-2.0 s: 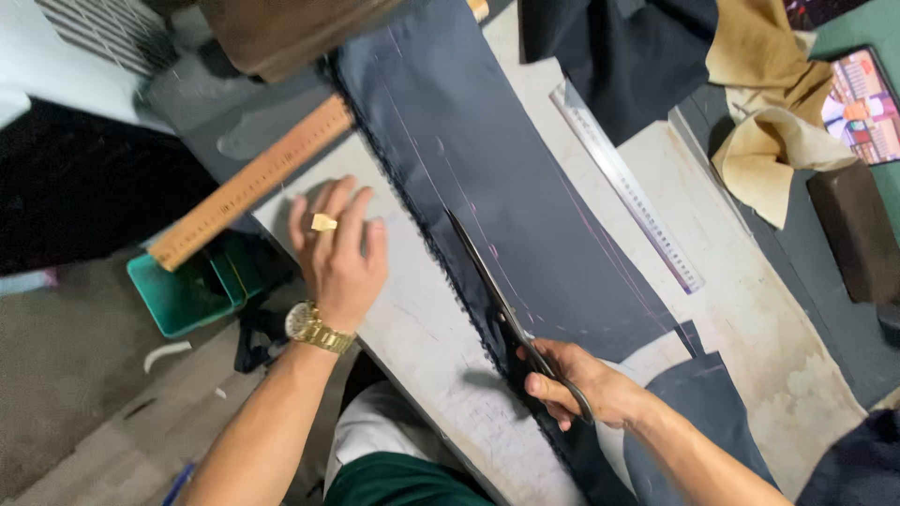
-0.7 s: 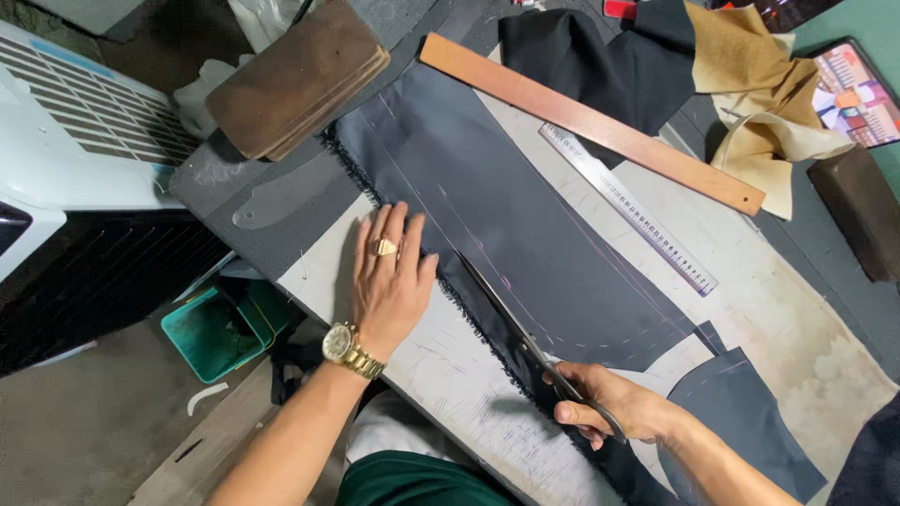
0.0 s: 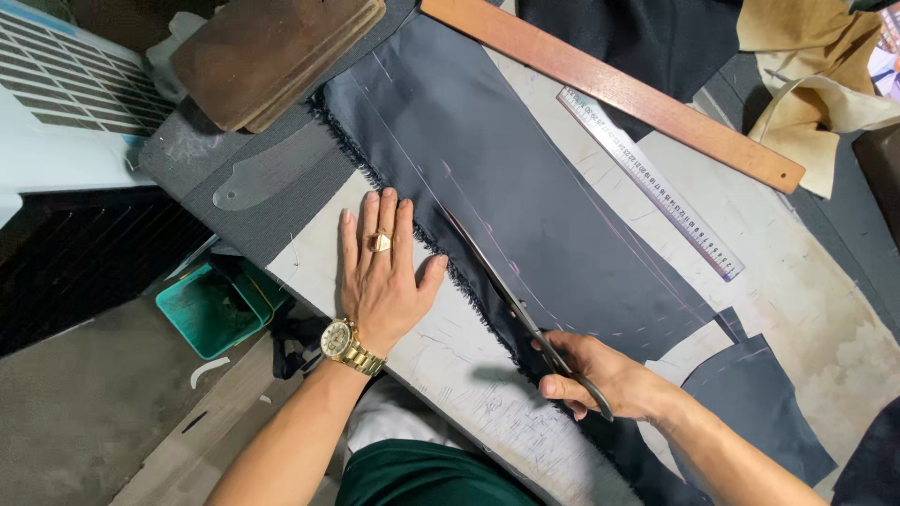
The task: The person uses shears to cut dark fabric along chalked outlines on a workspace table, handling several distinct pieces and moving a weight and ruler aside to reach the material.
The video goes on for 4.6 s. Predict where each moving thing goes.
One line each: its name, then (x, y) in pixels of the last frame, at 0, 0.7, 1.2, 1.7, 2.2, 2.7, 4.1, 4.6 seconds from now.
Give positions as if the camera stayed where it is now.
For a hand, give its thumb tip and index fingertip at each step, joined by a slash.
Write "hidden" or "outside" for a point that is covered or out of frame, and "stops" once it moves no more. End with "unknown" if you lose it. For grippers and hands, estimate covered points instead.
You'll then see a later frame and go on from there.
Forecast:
large metal shears: (523, 315) (513, 299) (495, 277) (475, 250) (460, 232) (443, 210) (610, 474) (489, 487)
frayed dark fabric offcut: (495, 309) (495, 309) (495, 309) (495, 309) (495, 309) (495, 309) (542, 388) (567, 438)
left hand: (441, 252)/(405, 202) (423, 230)/(384, 174) (420, 224)/(379, 168) (387, 177)/(344, 114) (387, 176)/(343, 113) (389, 177)/(342, 111) (465, 383)/(470, 392) (560, 405)/(562, 399)
right hand: (538, 385)/(533, 369) (527, 365)/(524, 351) (505, 346)/(511, 338) (479, 313)/(484, 308) (463, 293)/(475, 300) (444, 268)/(461, 281) outside/(571, 500) outside/(441, 502)

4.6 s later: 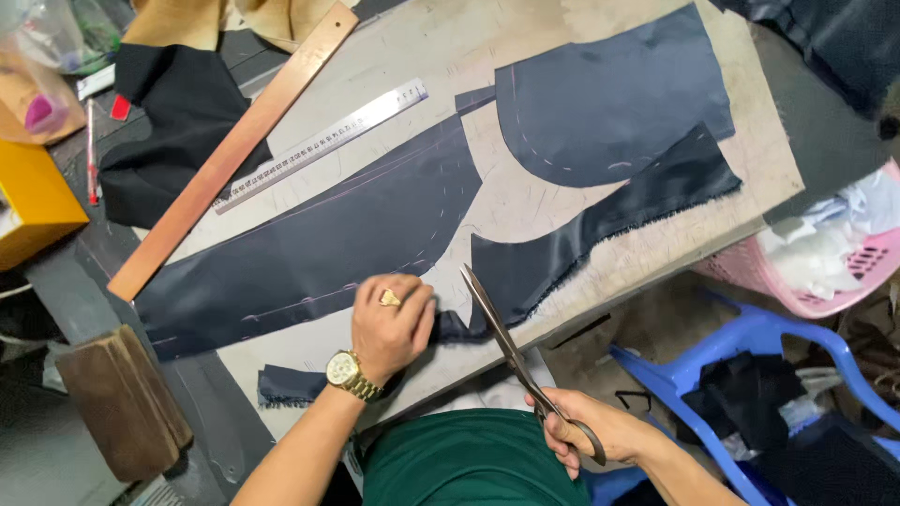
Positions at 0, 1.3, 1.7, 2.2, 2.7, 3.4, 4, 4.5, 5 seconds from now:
large metal shears: (520, 365) (418, 311) (425, 314) (438, 318) (450, 301) (468, 296) (477, 285) (476, 261) (476, 239)
left hand: (434, 298)/(432, 293) (399, 269)/(411, 262) (401, 268)/(411, 262) (402, 267)/(412, 262) (403, 268)/(413, 262) (410, 270)/(418, 263) stops
right hand: (543, 414)/(519, 408) (369, 343)/(381, 358) (379, 347)/(392, 355) (395, 358)/(410, 359) (412, 346)/(428, 349) (439, 347)/(448, 342) (455, 332)/(461, 340) (451, 308)/(463, 312) (452, 286)/(465, 289)

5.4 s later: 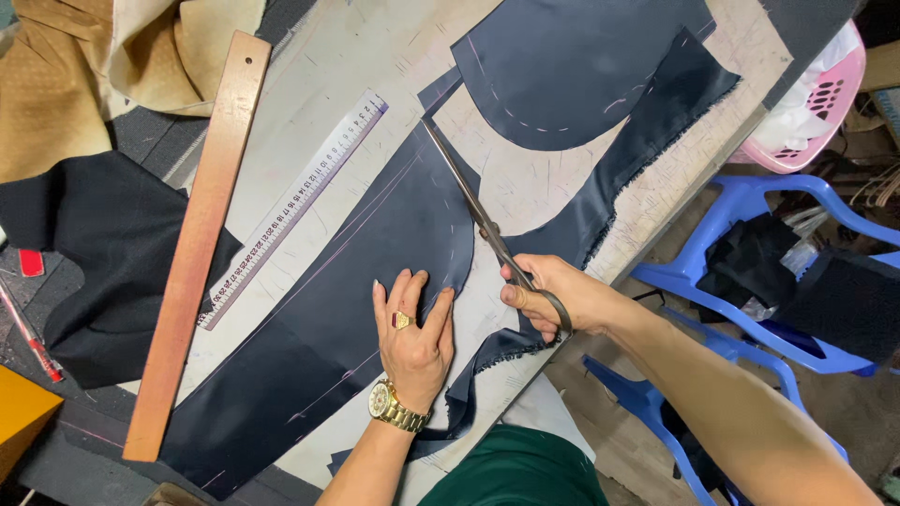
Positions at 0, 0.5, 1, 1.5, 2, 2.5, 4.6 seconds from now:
large metal shears: (491, 232) (622, 219) (670, 146) (597, 211) outside (589, 245) (648, 91)
frayed dark fabric offcut: (562, 239) (562, 239) (562, 239) (621, 342) (565, 443) hidden hidden
flat brown rectangular weight: outside outside outside outside outside outside (288, 413)
left hand: (446, 303)/(449, 290) (477, 304)/(466, 277) (465, 173)/(464, 172) (622, 333)/(633, 335) (592, 458)/(590, 441) (479, 476)/(475, 465) (346, 400)/(301, 437)
right hand: (494, 286)/(501, 293) (611, 284)/(604, 273) (676, 203)/(665, 198) (628, 304)/(602, 249) outside (631, 259)/(631, 259) (700, 62)/(684, 80)

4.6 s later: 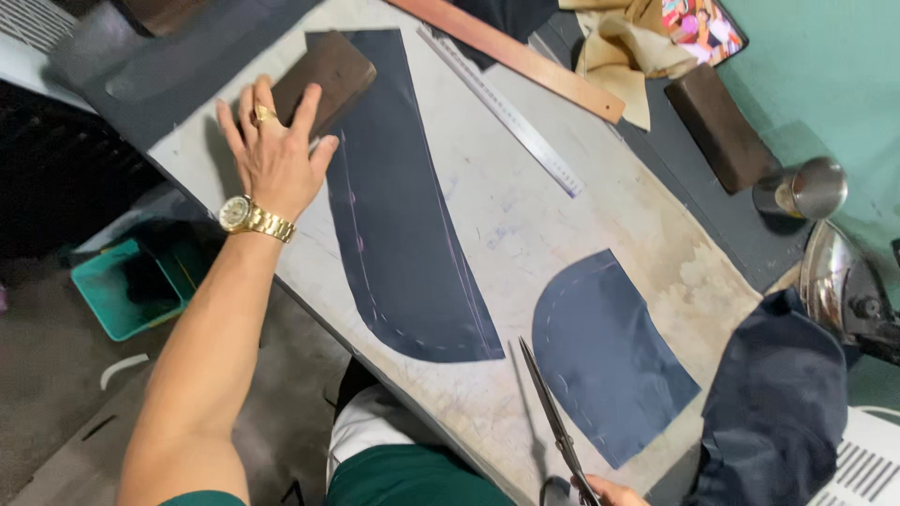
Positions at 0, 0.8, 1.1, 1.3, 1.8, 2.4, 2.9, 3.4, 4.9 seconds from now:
large metal shears: (565, 443) (521, 422) (513, 417) (513, 417) (518, 417) (497, 386) (499, 386) (483, 361) (463, 294)
long chalk-marked dark fabric piece: (398, 204) (398, 204) (398, 204) (398, 204) (398, 204) (398, 204) (398, 204) (398, 204) (392, 173)
flat brown rectangular weight: (321, 87) hidden hidden hidden hidden hidden (297, 97) stops
left hand: (335, 140)/(315, 90) (421, 340)/(425, 328) (418, 342)/(423, 329) (418, 341)/(423, 328) (455, 367)/(446, 339) (463, 351)/(470, 349) (459, 355)/(470, 352) (460, 358)/(469, 351) (432, 268)/(420, 243)
right hand: (594, 481)/(573, 475) (531, 495)/(526, 475) (517, 490)/(514, 470) (517, 492)/(517, 475) (536, 496)/(519, 465) (497, 456)/(493, 438) (508, 455)/(496, 434) (470, 413)/(488, 418) (456, 352)/(460, 353)

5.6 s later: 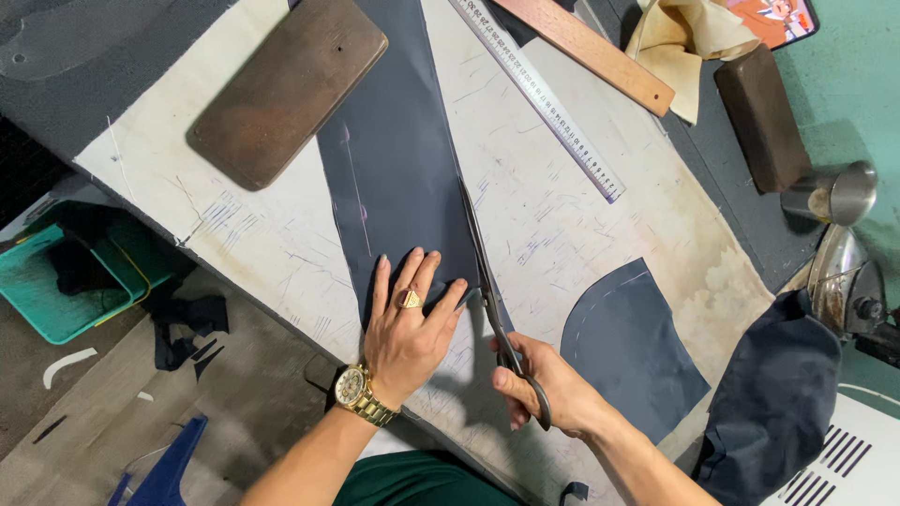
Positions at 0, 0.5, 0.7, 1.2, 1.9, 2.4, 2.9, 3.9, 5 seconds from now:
large metal shears: (491, 299) (484, 257) (482, 254) (473, 207) (465, 172) (460, 161) (452, 137) (662, 325) (694, 432)
long chalk-marked dark fabric piece: (401, 176) (403, 184) (400, 183) (406, 180) (411, 177) (410, 176) (408, 179) (365, 173) (365, 173)
thin dark fabric strip: (505, 316) (505, 316) (505, 316) (505, 316) (505, 316) (505, 316) (505, 316) (475, 250) hidden
left hand: (456, 302)/(463, 282) (457, 304)/(465, 284) (455, 304)/(463, 285) (448, 304)/(458, 293) (437, 307)/(454, 291) (438, 308)/(454, 292) (438, 313)/(452, 293) (547, 358)/(534, 355) (472, 286)/(468, 259)
right hand: (493, 373)/(485, 357) (464, 316)/(471, 319) (462, 317)/(477, 326) (449, 263)/(462, 271) (441, 226)/(465, 244) (433, 214)/(453, 233) (426, 187)/(459, 209) (634, 368)/(636, 364) (640, 468)/(654, 462)

